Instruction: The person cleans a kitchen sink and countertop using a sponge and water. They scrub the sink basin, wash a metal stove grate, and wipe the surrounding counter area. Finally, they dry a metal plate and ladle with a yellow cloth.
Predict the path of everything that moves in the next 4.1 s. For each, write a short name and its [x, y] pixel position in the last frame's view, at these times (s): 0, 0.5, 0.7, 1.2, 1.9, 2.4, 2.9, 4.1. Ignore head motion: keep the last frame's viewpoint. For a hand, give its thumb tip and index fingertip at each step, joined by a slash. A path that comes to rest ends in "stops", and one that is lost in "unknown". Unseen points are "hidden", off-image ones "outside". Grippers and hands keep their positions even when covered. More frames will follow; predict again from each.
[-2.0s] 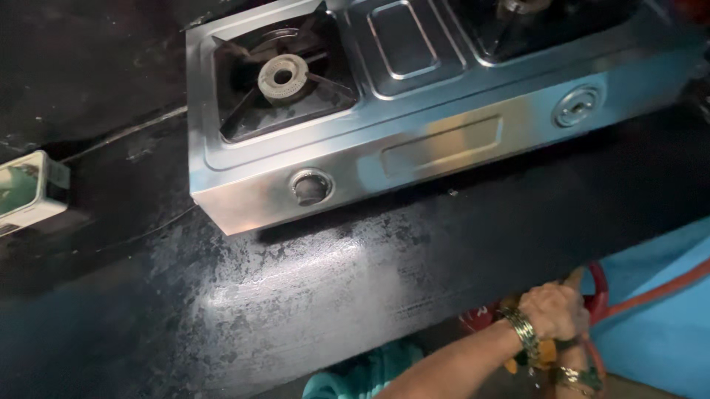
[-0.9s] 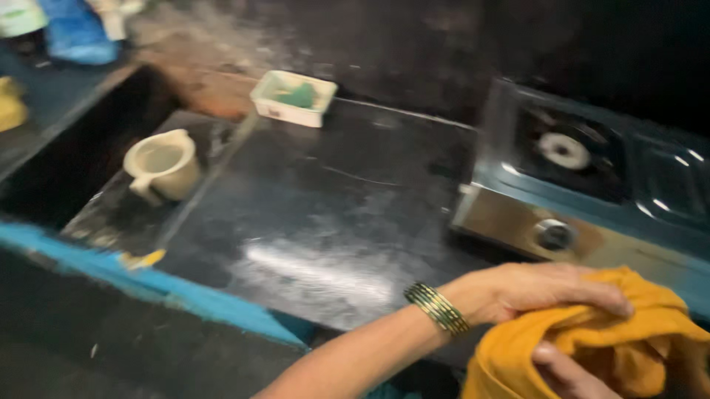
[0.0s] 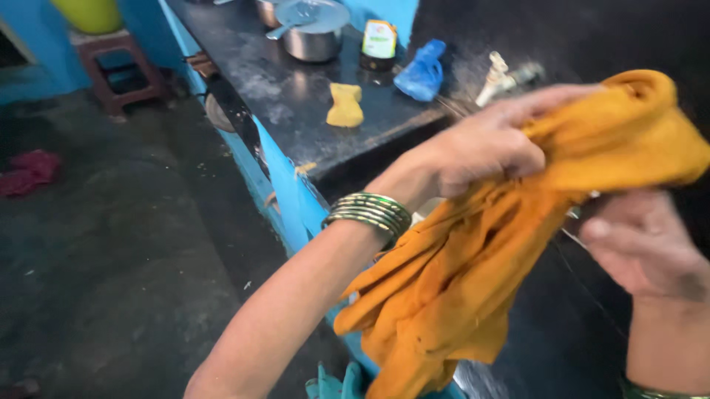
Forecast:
orange-yellow cloth: [488, 233] [336, 85] [302, 84] [228, 38] [224, 11] outside outside [296, 54]
left hand: [527, 172]/[599, 96] outside outside outside outside outside outside [225, 4]/[248, 22]
right hand: [589, 233]/[583, 141] [410, 148]/[388, 110] [404, 61]/[392, 48] outside [281, 20]/[282, 27] outside outside [338, 73]/[343, 70]

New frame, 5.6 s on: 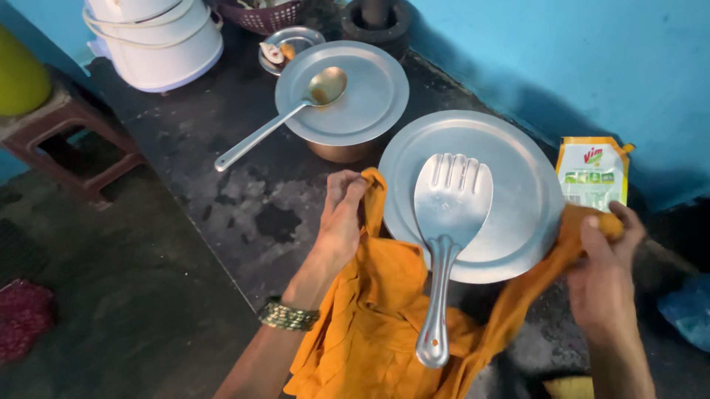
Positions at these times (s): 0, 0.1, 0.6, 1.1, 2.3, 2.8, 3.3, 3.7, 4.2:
orange-yellow cloth: [394, 327] [393, 326] [382, 325] [397, 330] [408, 324] [404, 332] [393, 366] outside outside
large metal pot with lid: [472, 197] [470, 195] [470, 195] [470, 195] [474, 188] [473, 194] [484, 262] outside outside
slotted metal rice spoon: [447, 233] [447, 233] [449, 231] [460, 186] [468, 175] [463, 181] [472, 245] outside hidden
left hand: [361, 183]/[361, 178] [363, 185]/[363, 179] [363, 175]/[369, 170] [381, 170]/[374, 166] [401, 167]/[368, 165] [400, 168]/[377, 164] [391, 206]/[372, 210] [379, 321]/[354, 307] outside
right hand: [597, 224]/[612, 206] [592, 244]/[581, 248] [451, 310]/[449, 313] [475, 241]/[484, 258] [557, 202]/[551, 194] [546, 203]/[554, 189] [592, 269]/[594, 257] outside outside

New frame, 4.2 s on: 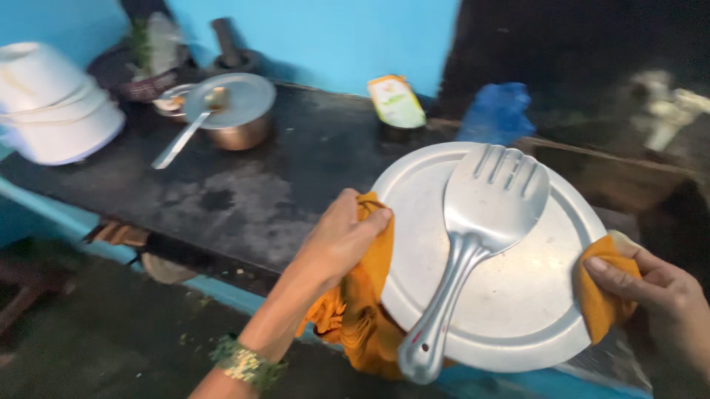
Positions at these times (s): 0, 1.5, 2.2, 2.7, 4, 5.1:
orange-yellow cloth: [361, 299] outside outside outside outside outside
large metal pot with lid: [488, 257] outside hidden hidden outside outside
slotted metal rice spoon: [477, 236] outside hidden hidden outside outside
left hand: [385, 212]/[367, 218] outside outside outside outside outside

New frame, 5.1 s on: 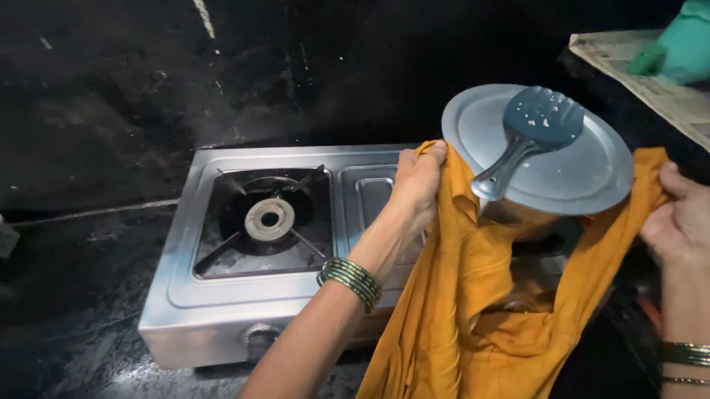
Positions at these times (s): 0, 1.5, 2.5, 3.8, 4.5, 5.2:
orange-yellow cloth: [483, 305] outside outside outside outside outside
left hand: [439, 143]/[436, 152] outside/[16, 285] outside outside outside outside
right hand: [666, 166]/[646, 156] outside/[14, 293] outside outside outside outside

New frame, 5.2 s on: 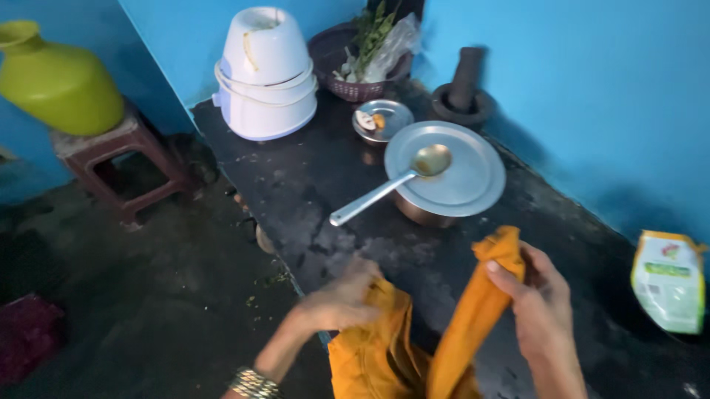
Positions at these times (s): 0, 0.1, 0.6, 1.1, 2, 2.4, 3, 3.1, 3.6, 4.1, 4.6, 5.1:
orange-yellow cloth: [410, 349] [398, 333] [357, 275] [357, 285] [353, 277] [355, 276] [363, 280] [357, 293] outside outside outside hidden
small steel pot with lid and ladle: [443, 174] [443, 174] [443, 174] [449, 180] [444, 178] [443, 178] [456, 214] [467, 236] outside outside hidden hidden
left hand: [389, 311]/[382, 263] [331, 256]/[317, 240] [342, 120]/[337, 123] [397, 136]/[401, 141] [401, 153]/[400, 148] [397, 155]/[389, 144] [399, 176]/[391, 157] [405, 189]/[397, 169] [439, 348]/[432, 295] outside unknown
right hand: [492, 266]/[506, 242] [499, 256]/[513, 237] [515, 203]/[519, 197] [506, 212]/[496, 216] [492, 208]/[491, 212] [489, 206]/[490, 204] [514, 249]/[509, 241] [535, 277]/[528, 266] outside outside unknown

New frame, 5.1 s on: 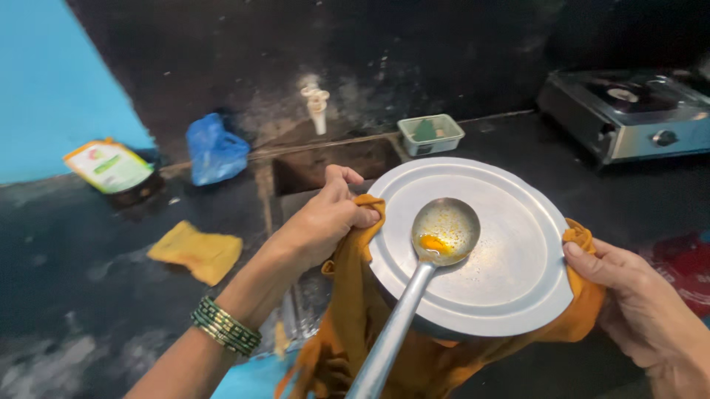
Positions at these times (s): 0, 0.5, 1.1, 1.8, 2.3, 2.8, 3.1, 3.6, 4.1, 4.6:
orange-yellow cloth: [372, 338] [498, 263] [639, 220] [688, 157] [689, 142] [683, 142] [678, 141] [668, 145] [665, 147] [654, 159]
small steel pot with lid and ladle: [469, 249] [608, 193] [705, 146] outside [699, 68] [661, 75] [652, 74] [646, 76] [624, 64] [624, 64]
left hand: [373, 212]/[361, 183] [521, 149]/[507, 126] [633, 113]/[611, 96] [684, 55]/[656, 45] [667, 50]/[637, 42] [643, 60]/[615, 53] [636, 62]/[607, 55] [624, 62]/[596, 62] [604, 71]/[597, 80] [659, 128]/[641, 116]
right hand: [568, 243]/[550, 248] outside/[686, 207] outside outside outside [697, 58]/[681, 66] [687, 55]/[669, 63] [682, 55]/[668, 66] outside/[706, 64] [674, 127]/[639, 129]

